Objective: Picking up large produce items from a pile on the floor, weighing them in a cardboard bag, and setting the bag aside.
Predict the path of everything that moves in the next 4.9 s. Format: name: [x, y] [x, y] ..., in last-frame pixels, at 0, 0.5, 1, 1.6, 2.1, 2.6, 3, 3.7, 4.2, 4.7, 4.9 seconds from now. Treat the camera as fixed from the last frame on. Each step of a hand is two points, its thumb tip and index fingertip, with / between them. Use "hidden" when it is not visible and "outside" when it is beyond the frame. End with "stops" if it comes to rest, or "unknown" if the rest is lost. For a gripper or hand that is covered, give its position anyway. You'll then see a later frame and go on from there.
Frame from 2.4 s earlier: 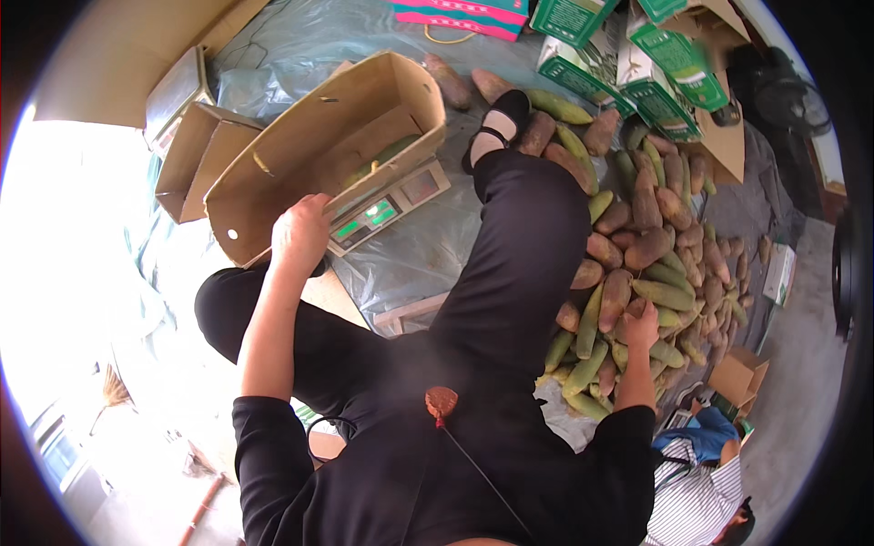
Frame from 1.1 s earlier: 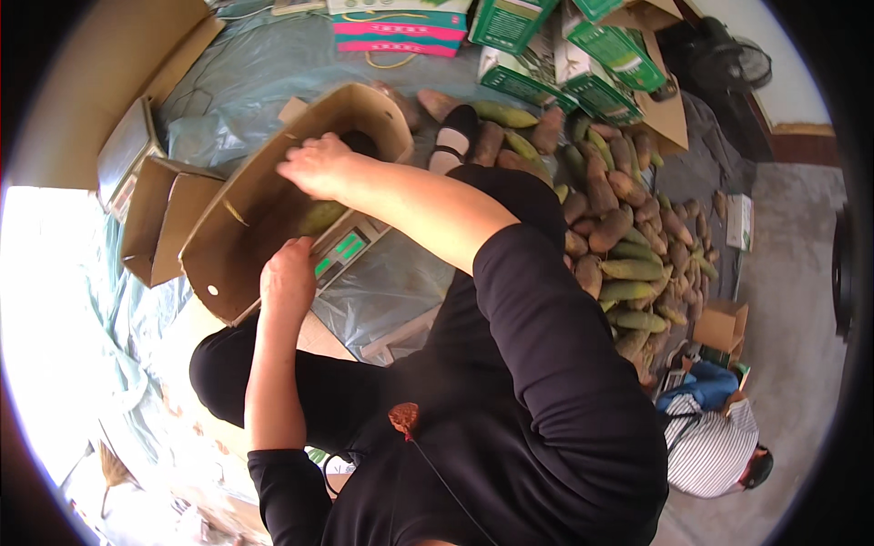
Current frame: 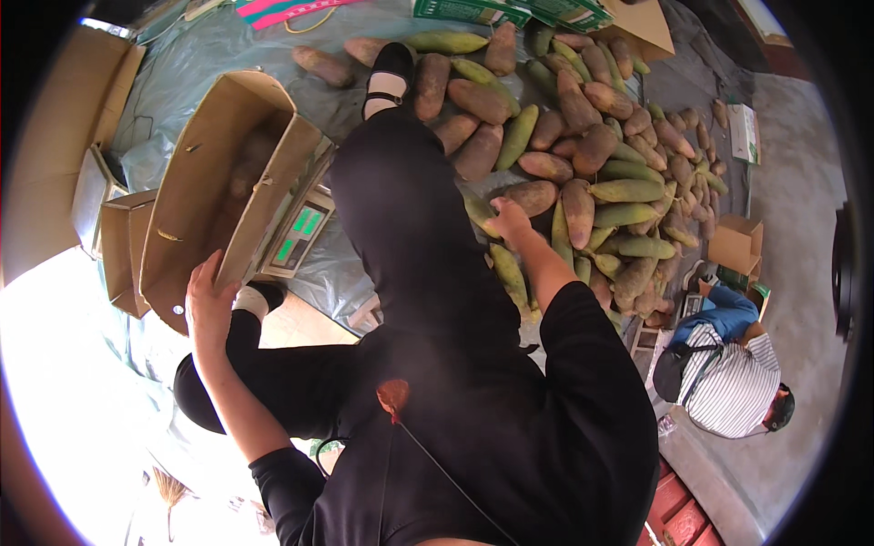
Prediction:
open cardboard bag with yellow handles: [229, 198] [223, 199] [221, 200] [218, 210] [222, 202] [225, 202] [230, 202] [233, 188] [219, 204] [222, 206] [218, 216]
green radish: [481, 214] hidden hidden outside [224, 229] hidden hidden [261, 235] stops
thick reddish-brown radish: [478, 150] [478, 150] [478, 150] [478, 150] [478, 150] [478, 150] [478, 150] [495, 149] [470, 119] [408, 55] [256, 111]
left hand: [231, 287]/[217, 253] [231, 296]/[229, 279] [229, 298]/[224, 282] [225, 301]/[229, 289] [223, 296]/[231, 281] [222, 297]/[224, 283] [231, 297]/[224, 280] [240, 291]/[233, 275] [240, 297]/[233, 284] stops
right hand: [487, 220]/[494, 202] [461, 208]/[467, 180] [483, 160]/[486, 129] outside [211, 253]/[185, 236] [336, 43]/[331, 17] [500, 175]/[503, 165] [477, 161]/[504, 164] [498, 160]/[500, 166] [461, 78]/[450, 37] [295, 105]/[281, 60]

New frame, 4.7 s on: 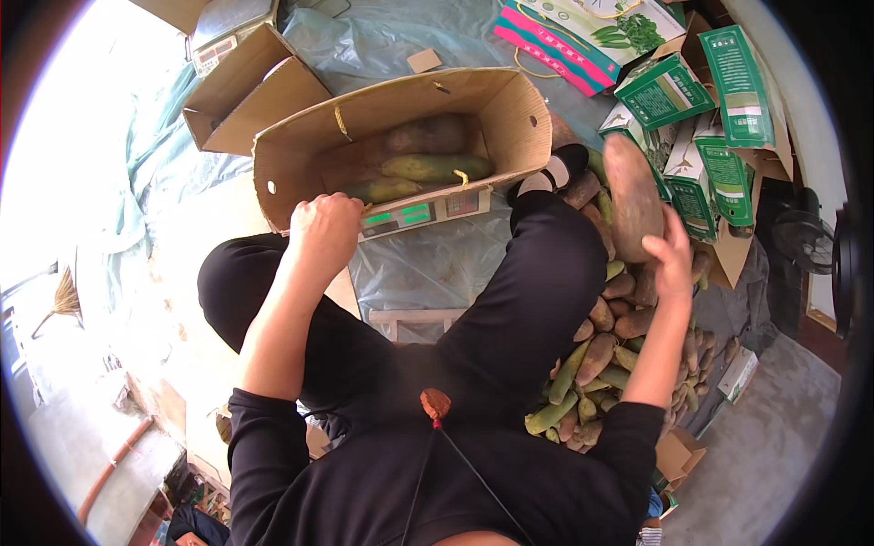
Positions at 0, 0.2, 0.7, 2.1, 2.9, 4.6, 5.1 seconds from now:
thick reddish-brown radish: [632, 195] [553, 139] [348, 167] [367, 157] stops
long reddish-brown radish: [595, 358] [595, 358] hidden [596, 355] [590, 343] [476, 171] [476, 171]
left hand: [352, 229]/[348, 218] [350, 226]/[349, 217] [345, 220]/[361, 205] [353, 210]/[362, 187] [359, 219]/[367, 196] [358, 216]/[366, 195] [351, 214]/[359, 188]
right hand: [649, 240]/[649, 200] [603, 184]/[588, 125] [369, 184]/[374, 148] [576, 365]/[587, 375] [594, 355]/[583, 354] [611, 318]/[611, 315] [550, 382]/[559, 387]

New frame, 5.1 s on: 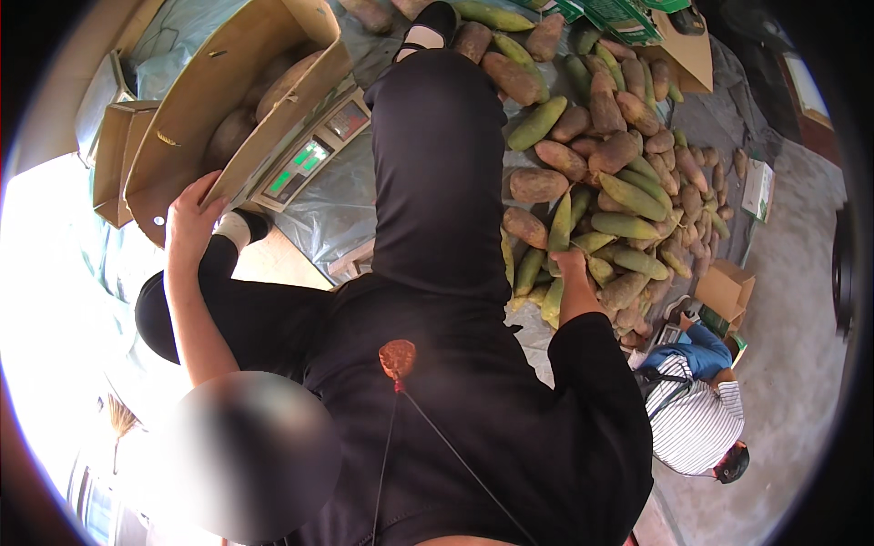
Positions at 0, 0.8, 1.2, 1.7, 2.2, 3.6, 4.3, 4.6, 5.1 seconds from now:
open cardboard bag with yellow handles: [235, 112] [226, 121] [227, 121] [225, 117] [224, 116] [222, 120] [234, 117] [242, 117] [140, 175]
slender green radish: [560, 227] [556, 221] [555, 188] outside [229, 157] [244, 442] stops
left hand: [221, 200]/[218, 174] [216, 212]/[217, 191] [219, 206]/[222, 187] [224, 208]/[226, 187] [220, 203]/[227, 185] [173, 185]/[158, 165] [173, 207]/[177, 212] [180, 209]/[186, 212] [118, 255]/[129, 255]
right hand: [551, 255]/[566, 256] [543, 234]/[554, 239] [550, 214]/[553, 205] outside [228, 134]/[204, 128] [547, 143]/[544, 138] [339, 13]/[351, 3] [345, 13]/[353, 15] [169, 56]/[192, 51]

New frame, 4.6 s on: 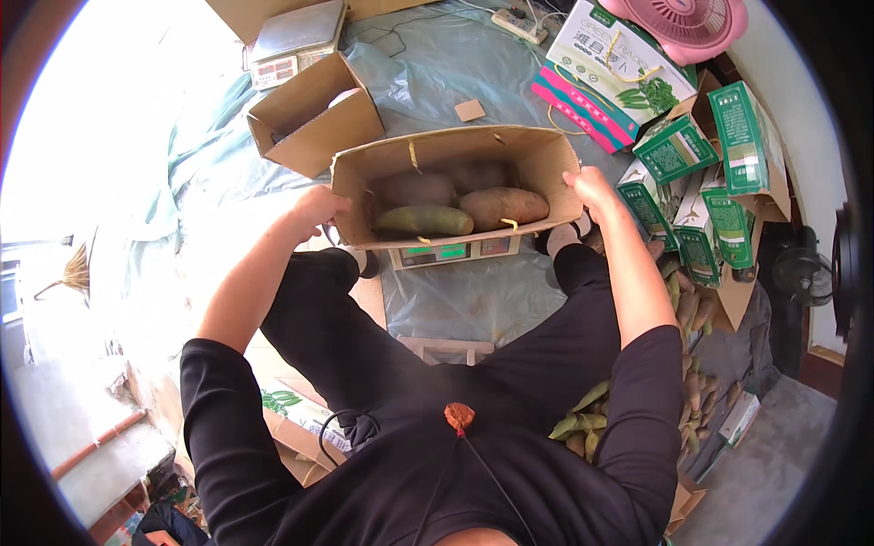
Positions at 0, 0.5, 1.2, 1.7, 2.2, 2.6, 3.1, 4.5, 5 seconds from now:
open cardboard bag with yellow handles: [455, 187] [367, 152] [233, 332] [279, 402] [278, 405] [276, 407] [276, 407] [276, 407] hidden
cardboard bag of green radishes: [294, 423] [294, 423] [294, 423] [294, 423] [294, 423] [263, 471] [311, 467] hidden hidden
left hand: [350, 203]/[343, 207] [260, 178]/[263, 187] [190, 358]/[193, 359] [230, 412]/[236, 415] [231, 408]/[229, 411] [251, 467]/[235, 478] [330, 485]/[331, 485] [272, 428]/[270, 426] [243, 246]/[249, 231]
right hand: [563, 175]/[562, 177] [496, 115]/[498, 124] [255, 316]/[276, 301] [318, 416]/[336, 403] [310, 418]/[324, 409] [268, 359]/[267, 349] [266, 307]/[263, 300] [492, 218]/[489, 204] [686, 187]/[681, 178]

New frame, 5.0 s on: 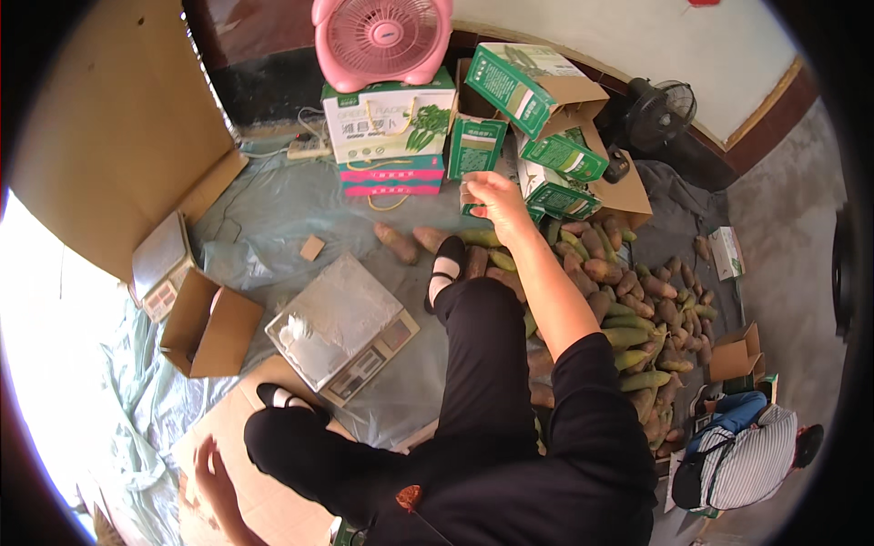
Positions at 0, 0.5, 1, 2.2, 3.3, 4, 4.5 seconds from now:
green and white printed cardboard bag: [535, 87] [534, 89] [537, 90] [379, 161] [321, 307] [313, 314] [318, 307]
thick green radish: hidden hidden hidden hidden [548, 405] [563, 432] [563, 432]
left hand: [213, 452]/[209, 440] [323, 358]/[325, 347] [335, 353]/[334, 343] [310, 342]/[312, 327] [313, 371]/[310, 342] [305, 363]/[303, 349] [313, 360]/[309, 349]
right hand: [471, 182]/[465, 178] [567, 113]/[562, 120] [563, 95]/[559, 99] [461, 202]/[457, 189] [445, 248]/[437, 235] [567, 420]/[582, 416] [551, 431]/[571, 429]

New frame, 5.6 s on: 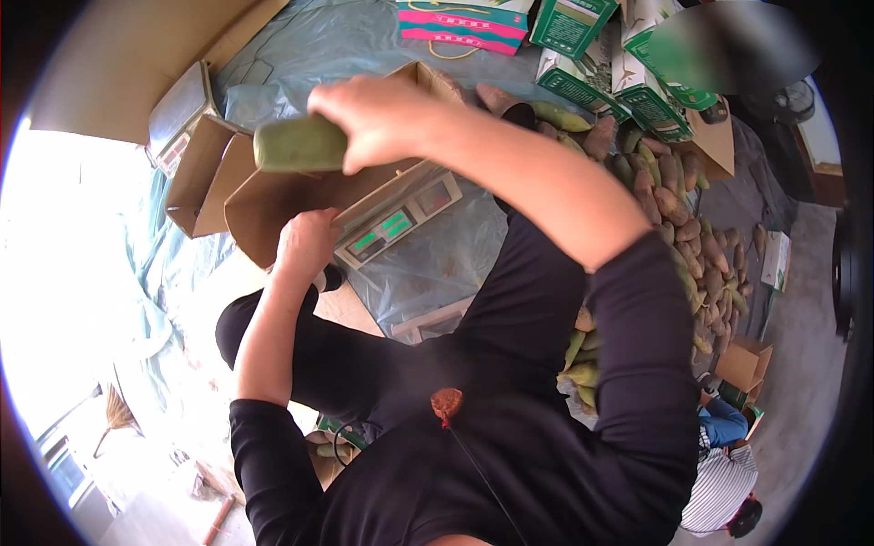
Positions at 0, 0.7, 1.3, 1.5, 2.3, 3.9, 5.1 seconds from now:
green and white printed cardboard bag: [341, 171] [359, 162] [354, 162] [342, 168] [352, 159] [352, 162] [342, 163]
thick green radish: [300, 146] [330, 169] [344, 180] [344, 180] [344, 180] [344, 180] hidden
short reddish-brown radish: [575, 309] [575, 309] [575, 309] [560, 305] hidden [400, 153] hidden
left hand: [338, 232]/[339, 215] [341, 228]/[340, 211] [332, 226]/[329, 212] [318, 231]/[317, 218] [332, 231]/[335, 217] [341, 227]/[344, 212] [324, 223]/[321, 209]
right hand: [354, 160]/[327, 118] [332, 202]/[320, 191] [578, 232]/[577, 223] [563, 298]/[565, 291] [564, 305]/[564, 293] [402, 135]/[409, 123] [544, 320]/[552, 307]

